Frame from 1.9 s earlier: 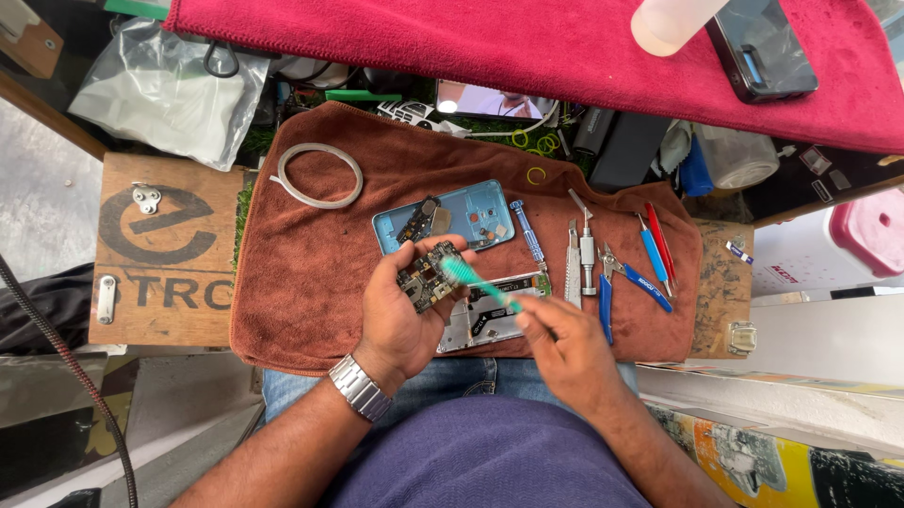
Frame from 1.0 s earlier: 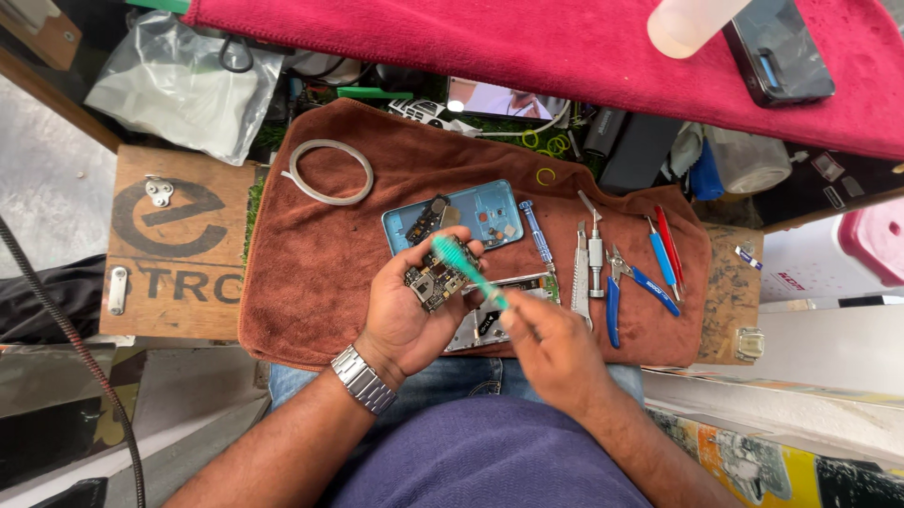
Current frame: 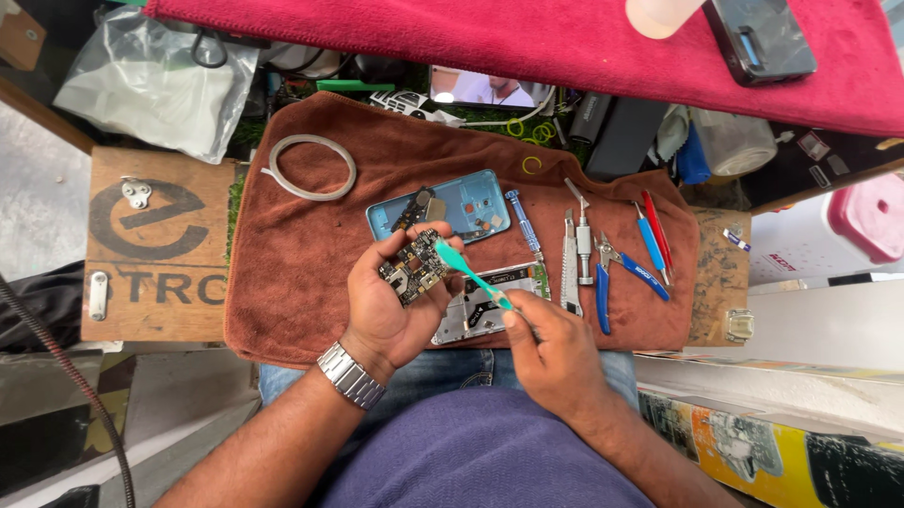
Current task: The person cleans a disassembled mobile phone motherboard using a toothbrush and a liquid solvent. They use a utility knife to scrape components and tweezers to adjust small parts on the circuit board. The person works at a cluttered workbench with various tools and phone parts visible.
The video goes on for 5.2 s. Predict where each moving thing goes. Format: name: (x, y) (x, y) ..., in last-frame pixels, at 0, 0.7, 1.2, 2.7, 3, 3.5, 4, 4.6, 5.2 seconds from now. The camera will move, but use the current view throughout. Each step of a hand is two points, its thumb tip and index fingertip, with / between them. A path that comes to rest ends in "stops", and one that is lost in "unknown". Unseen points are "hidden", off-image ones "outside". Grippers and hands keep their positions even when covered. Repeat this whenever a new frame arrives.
phone motherboard: (415, 267) (428, 275) (379, 247) (467, 279) (472, 283) (481, 287) (477, 287) (479, 263) (476, 265)
green toothbrush: (480, 284) (479, 279) (528, 251) (542, 235) stops
red tweezers: (657, 233) (657, 233) (657, 233) hidden (631, 277) (579, 325) (566, 334) (560, 285) (519, 303)
left hand: (400, 234)/(439, 228) (402, 234)/(443, 235) (341, 216)/(399, 205) (441, 254)/(487, 242) (428, 242)/(488, 244) (438, 259)/(498, 243) (466, 263)/(494, 258) (456, 252)/(475, 231) (462, 260)/(467, 227)
right hand: (508, 314)/(502, 295) (496, 309)/(491, 295) (537, 294)/(535, 275) (651, 235)/(670, 233) (631, 263)/(637, 265) (562, 324)/(549, 290) (547, 331)/(539, 298) (509, 343)/(569, 243) (520, 324)/(526, 277)

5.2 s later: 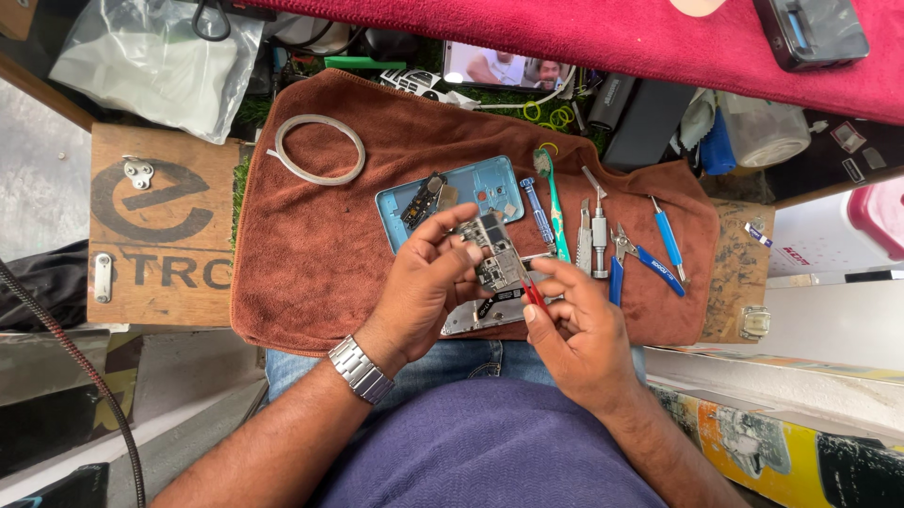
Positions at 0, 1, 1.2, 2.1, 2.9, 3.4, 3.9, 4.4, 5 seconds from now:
phone motherboard: (489, 253) (472, 265) (476, 264) (479, 282) stops
red tweezers: (533, 294) (531, 306) (532, 306) (522, 299) (523, 305) (519, 305) (524, 305) (532, 309) (532, 314)
left hand: (474, 247)/(480, 213) (486, 261)/(468, 240) (493, 266)/(484, 234) (498, 273)/(487, 261) (505, 277)/(509, 260) (494, 274)/(502, 271) stops
right hand: (532, 314)/(540, 267) (522, 312)/(512, 279) (521, 309)/(512, 277) (522, 310)/(515, 280) (524, 313)/(519, 289) stops

